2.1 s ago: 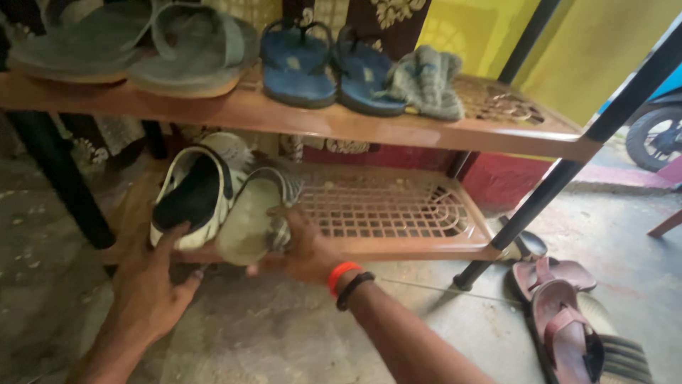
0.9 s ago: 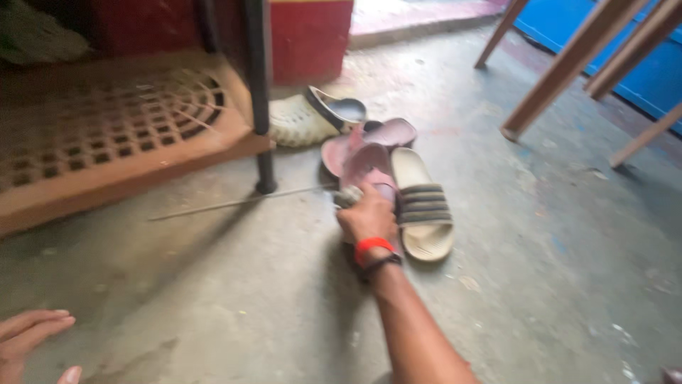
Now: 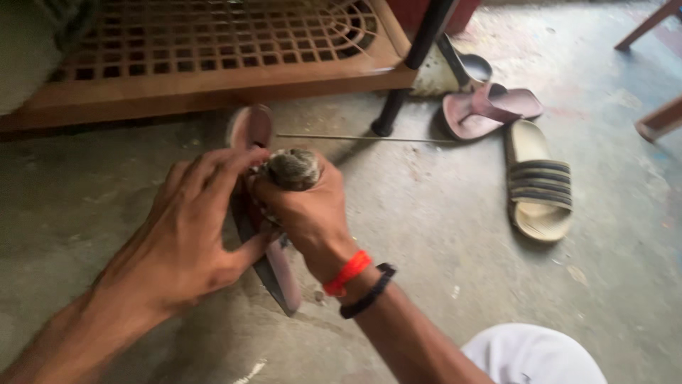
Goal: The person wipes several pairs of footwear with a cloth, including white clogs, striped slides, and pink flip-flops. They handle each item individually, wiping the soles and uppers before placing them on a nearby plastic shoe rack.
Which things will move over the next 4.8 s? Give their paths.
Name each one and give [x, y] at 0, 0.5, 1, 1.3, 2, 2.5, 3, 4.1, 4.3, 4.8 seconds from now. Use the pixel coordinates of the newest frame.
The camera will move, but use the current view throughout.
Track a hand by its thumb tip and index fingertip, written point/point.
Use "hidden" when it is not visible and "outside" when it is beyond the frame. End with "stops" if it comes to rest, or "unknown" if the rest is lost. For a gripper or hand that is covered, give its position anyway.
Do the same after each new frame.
pink flip-flop: [261, 213] [180, 172] [171, 105] [220, 186] [224, 210] [198, 166] [216, 108] [206, 150] [201, 146] [167, 146]
checked grey cloth: [292, 171] [328, 103] [278, 101] [258, 135] [312, 132] [240, 117] [309, 138] [287, 160] [273, 131] [276, 145]
left hand: [272, 237]/[251, 143] [177, 125]/[170, 100] [176, 78]/[149, 71] [207, 131]/[212, 119] [262, 170]/[249, 143] [203, 127]/[190, 107] [199, 105]/[166, 85] [225, 154]/[242, 160] [216, 152]/[227, 155] [142, 122]/[176, 119]
right hand: [254, 178]/[265, 160] [291, 132]/[294, 77] [276, 122]/[246, 42] [273, 148]/[245, 81] [305, 137]/[298, 76] [234, 170]/[211, 97] [279, 150]/[297, 117] [269, 161]/[270, 162] [263, 151]/[265, 135] [264, 180]/[286, 126]

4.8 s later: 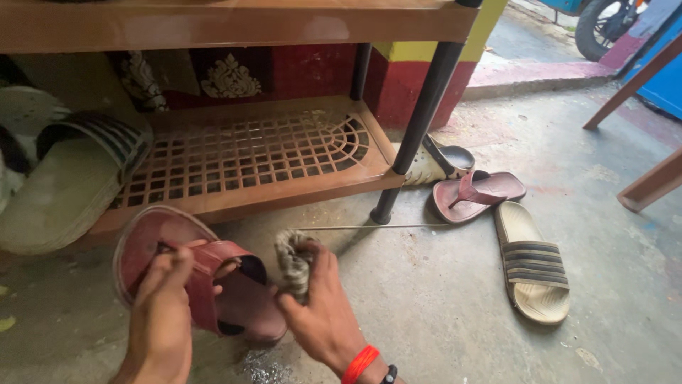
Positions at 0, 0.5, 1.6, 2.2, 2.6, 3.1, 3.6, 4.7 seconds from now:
pink flip-flop: [202, 277] [214, 280] [265, 284] [277, 284] [281, 290] [253, 290] [276, 284] [260, 303]
checked grey cloth: [292, 262] [297, 291] [306, 205] [309, 245] [330, 258] [290, 268] [311, 260] [331, 241]
left hand: [182, 252]/[208, 244] [172, 253]/[214, 251] [272, 287]/[269, 259] [282, 304]/[297, 263] [274, 308]/[287, 288] [260, 301]/[282, 280] [273, 306]/[303, 281] [253, 277]/[256, 265]
right hand: [281, 296]/[301, 245] [289, 323]/[280, 297] [319, 251]/[330, 189] [288, 271]/[297, 230] [302, 257]/[304, 244] [293, 289]/[288, 246] [297, 281]/[301, 261] [321, 248]/[335, 207]

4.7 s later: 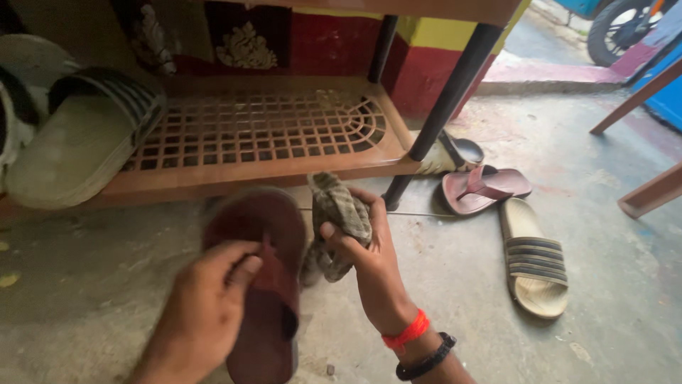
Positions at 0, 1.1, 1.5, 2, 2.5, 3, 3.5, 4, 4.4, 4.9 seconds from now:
pink flip-flop: [261, 283] [264, 309] [250, 291] [250, 288] [261, 303] [286, 296] [289, 287] [272, 296] [268, 268] [244, 217]
checked grey cloth: [337, 224] [326, 245] [342, 244] [270, 287] [319, 237] [316, 227] [351, 209] [328, 252] [305, 247] [307, 240]
left hand: [256, 256]/[258, 245] [232, 295]/[234, 279] [226, 288]/[211, 276] [232, 307]/[218, 274] [265, 287]/[249, 266] [302, 274]/[280, 270] [303, 275]/[273, 270] [274, 258]/[246, 264] [250, 286]/[250, 246] [261, 235]/[272, 216]
right hand: [327, 230]/[341, 191] [340, 230]/[344, 215] [358, 224]/[364, 202] [288, 300]/[263, 266] [310, 254]/[307, 227] [337, 246]/[307, 228] [359, 233]/[336, 202] [337, 254]/[318, 236] [314, 265]/[296, 242] [289, 259]/[297, 237]

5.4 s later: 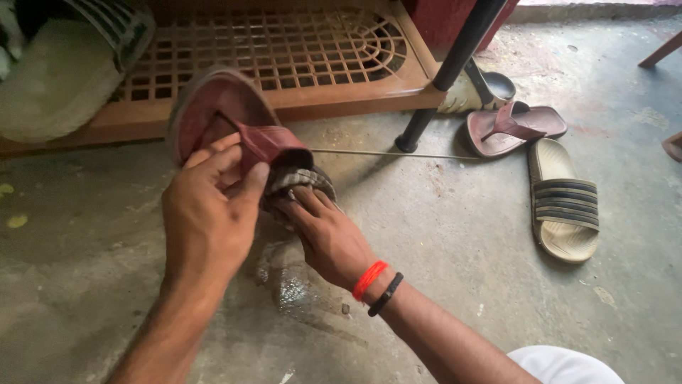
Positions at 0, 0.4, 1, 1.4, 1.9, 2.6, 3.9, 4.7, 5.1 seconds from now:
pink flip-flop: [243, 144] [231, 149] [185, 100] [265, 112] [268, 108] [257, 110] [219, 116] [190, 107] [236, 114]
checked grey cloth: [298, 187] [302, 181] [355, 130] [335, 121] [353, 93] [342, 101] [363, 102] [324, 114] [348, 132]
left hand: [262, 169]/[250, 149] [253, 164]/[252, 166] [204, 127]/[193, 95] [293, 149]/[303, 105] [265, 139]/[276, 70] [252, 142]/[277, 90] [234, 112]/[238, 121] [223, 99]/[246, 108] [275, 125]/[280, 137]
right hand: [301, 228]/[276, 197] [296, 186]/[302, 159] [345, 145]/[357, 125] [326, 155]/[339, 96] [355, 123]/[358, 91] [361, 142]/[356, 99] [358, 136]/[373, 84] [339, 144]/[334, 99] [343, 149]/[350, 98]

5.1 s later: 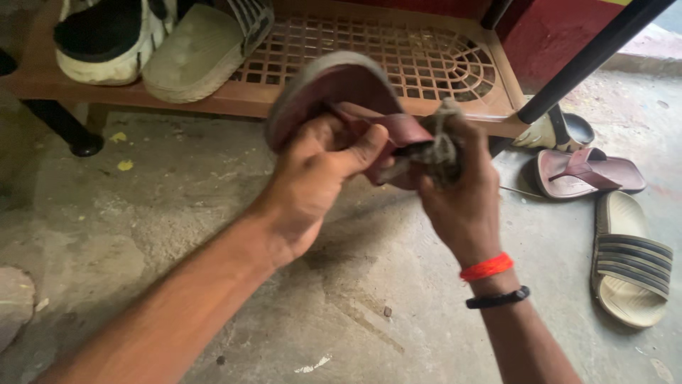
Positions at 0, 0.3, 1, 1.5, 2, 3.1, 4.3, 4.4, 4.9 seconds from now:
pink flip-flop: [352, 117] [346, 130] [365, 146] [375, 120] [387, 115] [370, 121] [349, 131] [349, 132] [387, 134]
checked grey cloth: [435, 149] [430, 152] [460, 132] [470, 123] [439, 118] [401, 121] [371, 130] [368, 132] [425, 112]
left hand: [383, 133]/[384, 144] [368, 145]/[361, 153] [356, 186]/[361, 155] [350, 135]/[354, 136] [358, 135]/[365, 141] [344, 136]/[347, 137] [341, 141]/[338, 130] [337, 149]/[336, 138] [373, 161]/[363, 151]
right hand: [425, 164]/[445, 119] [447, 171]/[440, 132] [463, 165]/[449, 140] [467, 148]/[477, 110] [433, 148]/[442, 101] [415, 155]/[406, 118] [383, 166]/[381, 134] [384, 170]/[377, 137] [423, 153]/[417, 126]

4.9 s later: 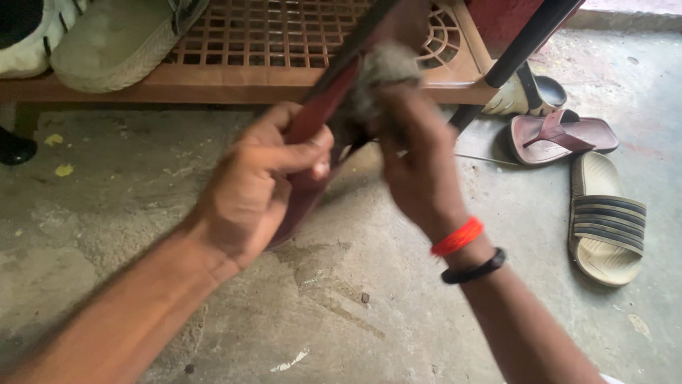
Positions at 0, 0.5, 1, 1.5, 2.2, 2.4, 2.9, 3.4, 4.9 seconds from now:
pink flip-flop: [339, 107] [316, 92] [319, 62] [374, 85] [344, 79] [357, 83] [352, 87] [380, 106] [339, 154]
checked grey cloth: [384, 80] [366, 125] [328, 152] [357, 176] [375, 153] [386, 144] [354, 177] [395, 118] [374, 157]
left hand: [326, 138]/[315, 128] [295, 107]/[291, 104] [294, 91]/[279, 91] [337, 142]/[320, 145] [312, 111]/[313, 118] [323, 127]/[319, 133] [312, 140]/[314, 135] [340, 137]/[335, 103] [333, 212]/[317, 168]
right hand: [386, 127]/[375, 96] [389, 110]/[386, 87] [356, 124]/[346, 105] [369, 129]/[359, 122] [397, 106]/[387, 110] [407, 104]/[392, 105] [341, 146]/[338, 140] [401, 129]/[398, 88] [371, 156]/[371, 125]

